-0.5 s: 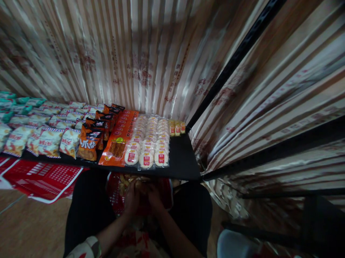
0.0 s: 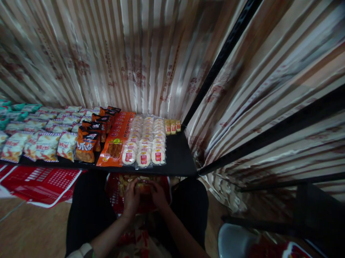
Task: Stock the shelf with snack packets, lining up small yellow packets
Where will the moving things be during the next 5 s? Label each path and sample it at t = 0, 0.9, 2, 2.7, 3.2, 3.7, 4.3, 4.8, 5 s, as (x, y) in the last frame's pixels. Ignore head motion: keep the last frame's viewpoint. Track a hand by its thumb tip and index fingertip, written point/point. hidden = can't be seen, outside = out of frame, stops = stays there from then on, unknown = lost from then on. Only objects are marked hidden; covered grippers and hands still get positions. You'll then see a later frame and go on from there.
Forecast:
small yellow snack packet: (143, 186) (161, 173) (179, 153) (181, 142) (184, 134) (183, 130) (181, 128) stops
left hand: (136, 187)/(139, 180) (157, 172)/(156, 165) (178, 153)/(180, 147) (180, 144)/(182, 138) (181, 139)/(182, 136) (178, 138)/(178, 135) stops
right hand: (152, 187)/(147, 182) (168, 176)/(165, 174) (179, 163)/(180, 155) (183, 149)/(183, 144) (184, 139)/(186, 135) (184, 135)/(185, 132) (182, 133)/(183, 130) stops

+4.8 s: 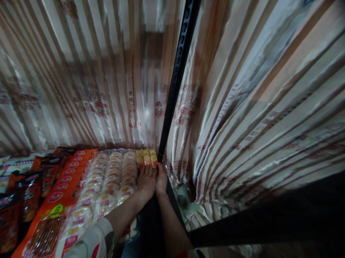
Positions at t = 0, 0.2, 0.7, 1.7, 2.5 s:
left hand: (153, 176)/(154, 170) (153, 175)/(154, 169) (152, 176)/(154, 170) (152, 176)/(155, 170) (155, 197)/(160, 188)
right hand: (157, 170)/(156, 163) (158, 170)/(155, 163) (157, 170)/(159, 160) (157, 169)/(157, 159) (162, 188)/(158, 178)

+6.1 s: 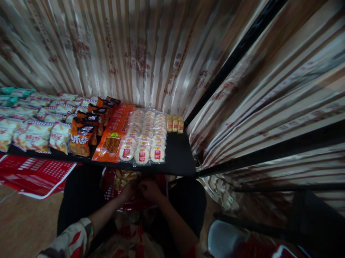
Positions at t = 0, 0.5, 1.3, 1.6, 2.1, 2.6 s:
small yellow snack packet: hidden (142, 189) (157, 181) (166, 179) (175, 170) (181, 162)
left hand: (140, 189)/(142, 187) (141, 191)/(140, 189) (157, 193)/(154, 187) (168, 189)/(162, 185) (174, 175)/(171, 174) (175, 167)/(177, 167)
right hand: (143, 188)/(136, 189) (147, 184)/(140, 185) (160, 176)/(157, 170) (169, 170)/(165, 167) (180, 167)/(180, 162) (183, 165)/(183, 160)

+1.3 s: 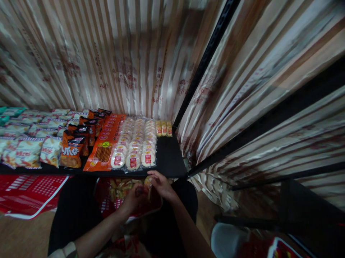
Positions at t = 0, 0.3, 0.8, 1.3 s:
small yellow snack packet: (148, 184) (155, 180) (164, 171) (169, 164)
left hand: (148, 195)/(145, 190) (157, 190)/(152, 187) (163, 176)/(161, 175) (164, 169)/(166, 168)
right hand: (150, 179)/(147, 174) (158, 172)/(155, 170) (168, 167)/(169, 163) (171, 166)/(172, 161)

